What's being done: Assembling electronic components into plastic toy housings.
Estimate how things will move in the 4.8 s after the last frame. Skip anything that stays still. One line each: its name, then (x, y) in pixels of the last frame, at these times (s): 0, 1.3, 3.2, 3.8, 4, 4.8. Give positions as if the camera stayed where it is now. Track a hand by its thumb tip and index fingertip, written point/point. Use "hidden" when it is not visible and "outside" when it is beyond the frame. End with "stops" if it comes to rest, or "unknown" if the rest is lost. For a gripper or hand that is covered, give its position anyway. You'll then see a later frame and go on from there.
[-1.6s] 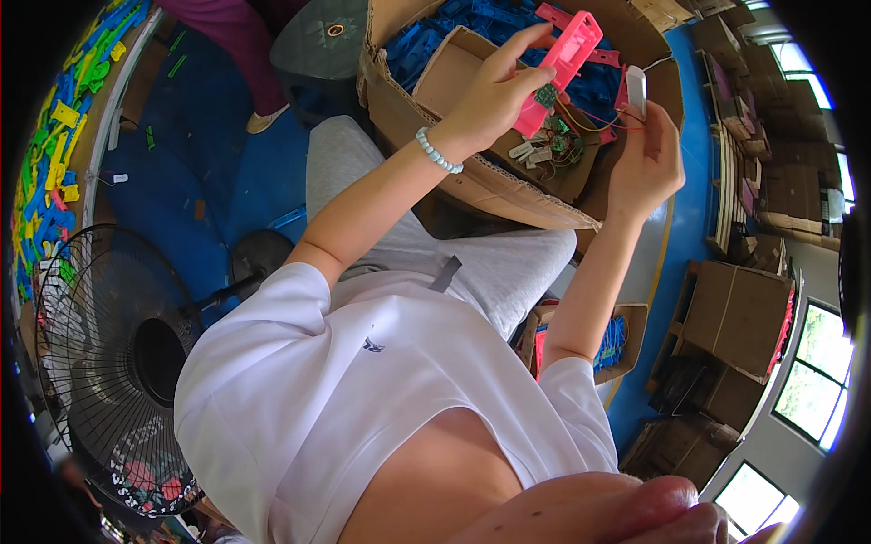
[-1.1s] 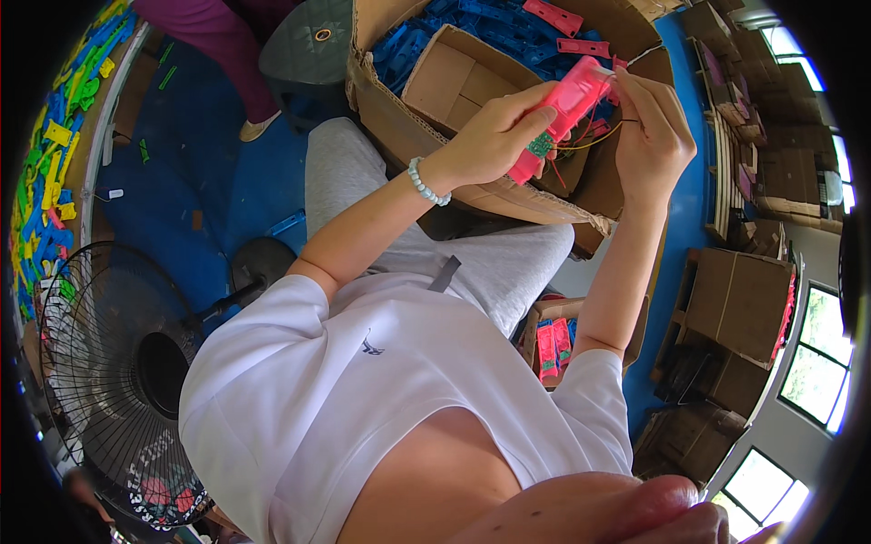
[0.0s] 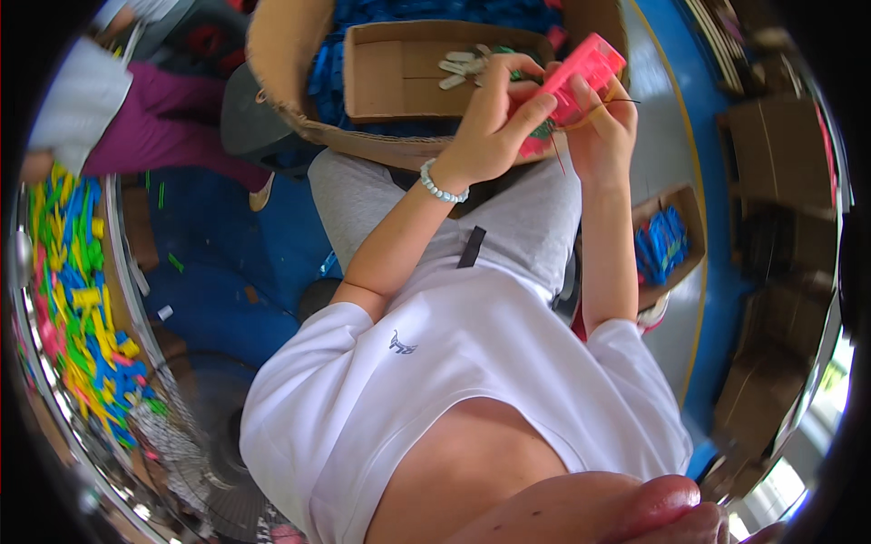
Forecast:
pink toy housing: (572, 84) (622, 272) (608, 267) stops
green circuit board with wired white piece: (542, 128) (628, 292) (621, 284) (621, 284) (621, 284) hidden
pink toy housing: hidden (552, 44) outside outside outside outside
green circuit board with wired white piece: hidden hidden (513, 46) outside (504, 11) (516, 2)
left hand: (544, 101)/(533, 69) (562, 32)/(564, 18) outside outside (471, 5)/outside outside
right hand: (577, 82)/(571, 59) (631, 280)/(635, 274) (509, 41)/(512, 34) outside outside outside

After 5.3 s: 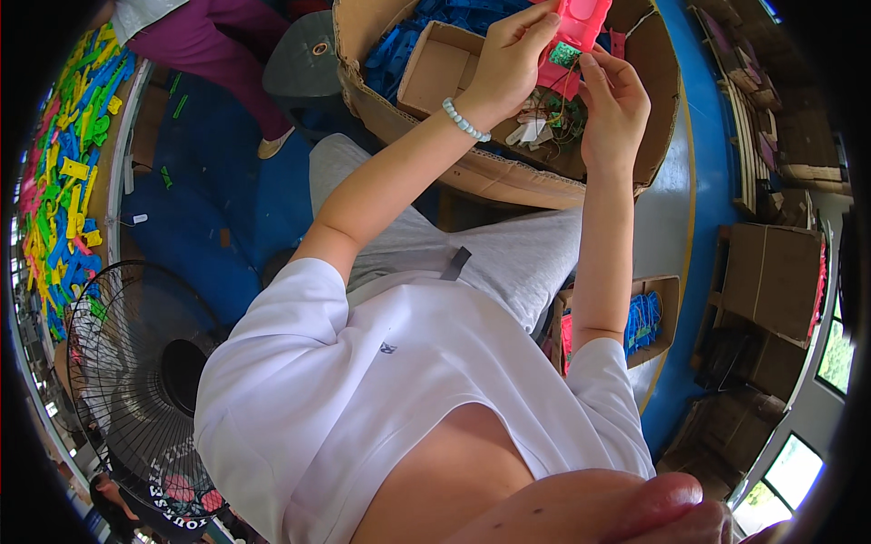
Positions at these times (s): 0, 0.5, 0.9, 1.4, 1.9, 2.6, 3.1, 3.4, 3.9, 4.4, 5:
pink toy housing: (573, 38) (561, 41) (552, 43) (561, 45) (561, 53) (557, 53) (555, 58) (568, 56) (568, 64) (517, 6) (539, 77)
green circuit board with wired white piece: (563, 56) (554, 56) (546, 55) (555, 59) (553, 72) (550, 70) (547, 77) (556, 78) (557, 81) (520, 12) (525, 106)
left hand: (557, 19)/(561, 1) (547, 28)/outside (540, 31)/outside (545, 30)/outside (544, 50)/(546, 6) (542, 63)/(540, 8) (535, 59)/(538, 16) (547, 65)/(552, 16) (550, 61)/(558, 11) outside (534, 67)/(556, 55)
right hand: (584, 56)/(583, 51) (575, 55)/(585, 39) (567, 53)/(574, 34) (578, 59)/(584, 39) (576, 66)/(584, 45) (573, 71)/(585, 50) (568, 74)/(583, 52) (574, 76)/(591, 50) (585, 76)/(594, 51) (530, 92)/(531, 76) (611, 27)/(613, 21)

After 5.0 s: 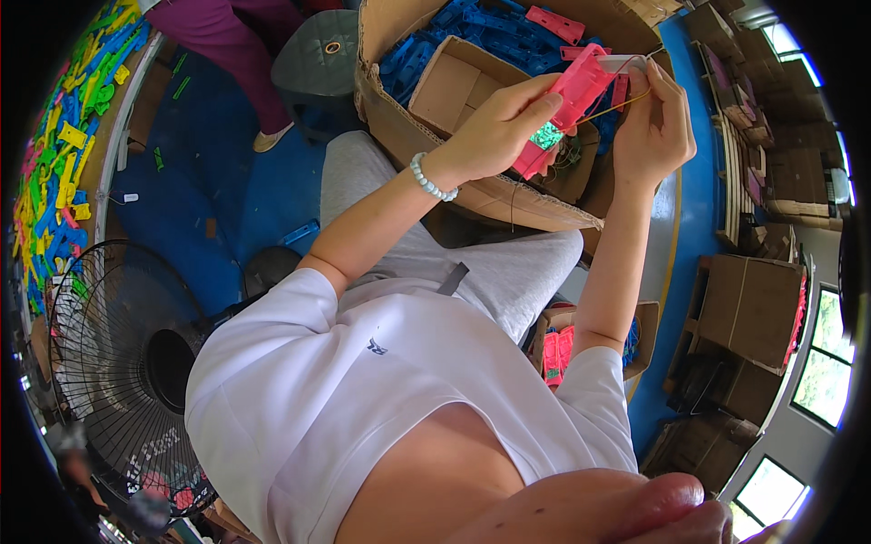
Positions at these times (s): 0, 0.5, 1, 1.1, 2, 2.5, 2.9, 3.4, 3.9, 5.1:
pink toy housing: (562, 109) (588, 134) (608, 154) (634, 178) (582, 356) (585, 350) (585, 350) (585, 350) (585, 350) hidden
green circuit board with wired white piece: (546, 135) (565, 156) (571, 175) (580, 232) (584, 375) (586, 368) (586, 368) (586, 368) (586, 368) hidden
pink toy housing: (555, 23) (555, 23) (562, 33) (564, 35) (567, 40) (588, 61) (612, 90) (571, 54) (527, 22) (603, 50)
green circuit board with wired white piece: hidden hidden hidden hidden hidden hidden hidden hidden (545, 120) (605, 101)
left hand: (559, 99)/(578, 90) (578, 107)/(611, 129) (589, 149)/(590, 116) (601, 182)/(610, 145) (561, 52)/(564, 48) (585, 50)/(591, 36) unknown
right hand: (633, 70)/(637, 66) (624, 91)/(632, 73) (633, 164)/(628, 128) (630, 177)/(633, 155) (594, 359)/(600, 354) (683, 295)/(687, 288) (595, 97)/(604, 80) (533, 93)/(534, 88) (540, 104)/(539, 93) (614, 111)/(619, 99)

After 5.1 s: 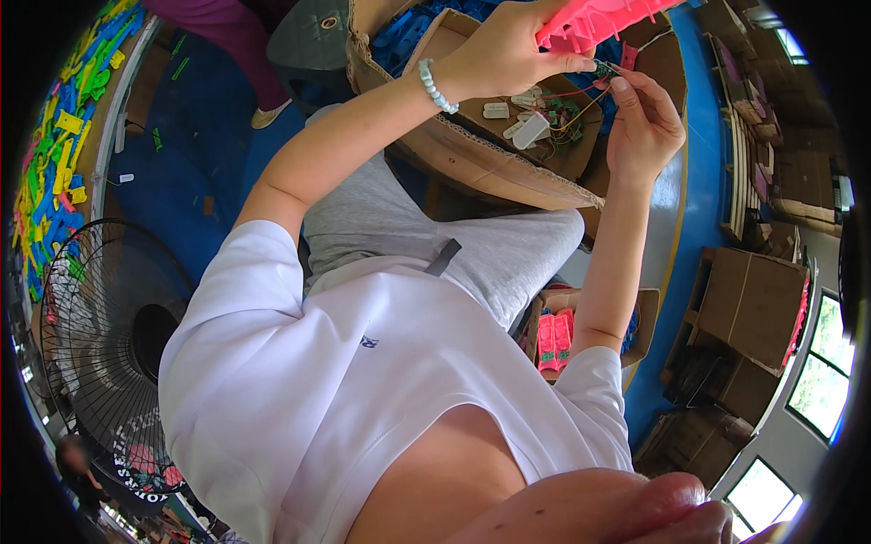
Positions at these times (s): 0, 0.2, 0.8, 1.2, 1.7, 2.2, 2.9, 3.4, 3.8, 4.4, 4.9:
pink toy housing: (602, 18) (565, 20) (567, 41) (584, 46) (592, 50) (588, 54) (603, 55) (599, 17) (466, 30) (503, 23) (565, 49)
green circuit board with wired white piece: (603, 69) (603, 67) (587, 62) (578, 59) (583, 63) (579, 66) (594, 67) (517, 61) (450, 64) (490, 67) (535, 80)
left hand: (593, 70)/(598, 29) (598, 58)/(596, 17) (551, 3)/(573, 4) (567, 24)/(574, 7) (578, 41)/(582, 12) (573, 47)/(580, 21) (597, 45)/(609, 21) (608, 51)/outside (453, 21)/outside (494, 13)/outside (547, 19)/(577, 28)
right hand: (613, 80)/(618, 68) (623, 79)/(627, 67) (610, 63)/(605, 55) (600, 59)/(600, 54) (603, 63)/(613, 53) (601, 67)/(616, 53) (621, 72)/(629, 54) (557, 91)/(555, 74) (526, 12)/outside (619, 5)/outside (648, 14)/outside

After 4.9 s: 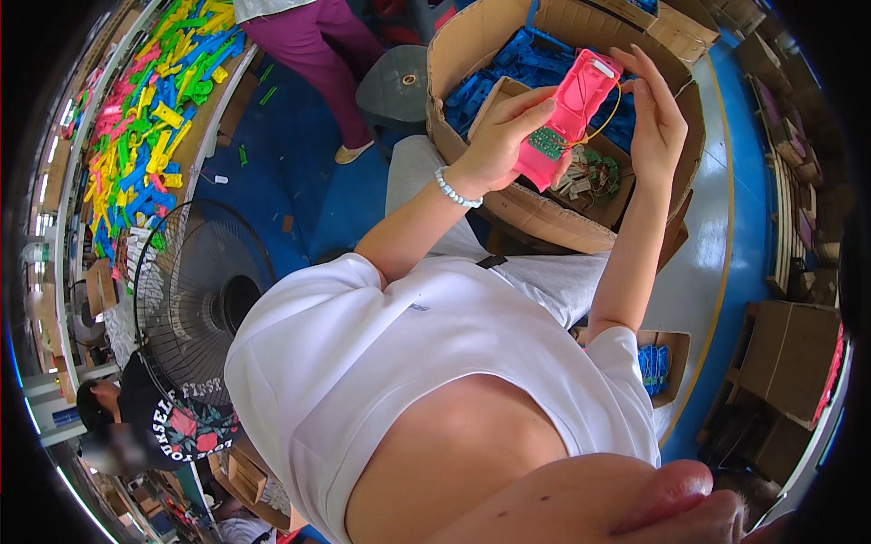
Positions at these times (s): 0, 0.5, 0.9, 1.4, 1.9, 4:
pink toy housing: (566, 118) (619, 120) (623, 162) (665, 326) (612, 371) hidden
green circuit board with wired white piece: (547, 141) (595, 144) (594, 177) (648, 325) hidden hidden
left hand: (550, 99)/(577, 101) (606, 105)/(623, 94) (611, 159)/(619, 123) (641, 221)/(660, 170) (569, 82)/(573, 76) (597, 111)/(588, 82)
right hand: (628, 79)/(630, 50) (620, 108)/(618, 92) (634, 164)/(636, 145) (663, 332)/(673, 327) (611, 377)/(618, 368) (612, 121)/(611, 114)

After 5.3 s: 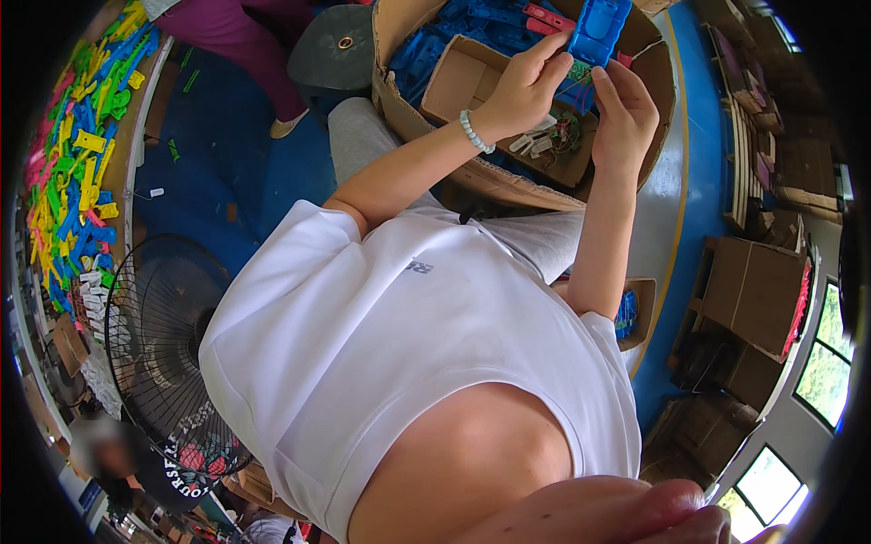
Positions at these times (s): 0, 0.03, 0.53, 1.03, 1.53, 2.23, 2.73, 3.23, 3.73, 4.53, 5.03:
blue toy housing: (592, 48) (592, 49) (594, 28) (560, 20) (590, 82) (614, 135) (619, 173) (596, 326) (593, 332) hidden hidden
green circuit board with wired white piece: (580, 71) (580, 72) (593, 32) (564, 32) (571, 104) (589, 155) (604, 187) hidden hidden hidden hidden
blue toy housing: hidden hidden hidden hidden hidden hidden hidden hidden hidden (507, 50) (535, 47)
green circuit board with wired white piece: hidden hidden hidden hidden hidden hidden hidden hidden hidden (551, 123) (566, 89)
left hand: (569, 59)/(579, 36) (570, 59)/(580, 36) (578, 17)/outside (565, 25)/outside (580, 73)/(598, 64) (604, 113)/(633, 126) (601, 180)/(608, 155) (555, 58)/(569, 58) (530, 46)/(541, 45) (523, 63)/(515, 38) (546, 87)/(536, 56)
right hand: (595, 69)/(600, 59) (597, 70)/(601, 59) (565, 99)/(573, 83) (590, 89)/(594, 83) (667, 79)/(670, 62) (642, 102)/(641, 85) (627, 177)/(623, 165) (601, 342)/(607, 337) (597, 344)/(605, 339) (551, 122)/(556, 118) (580, 90)/(575, 85)

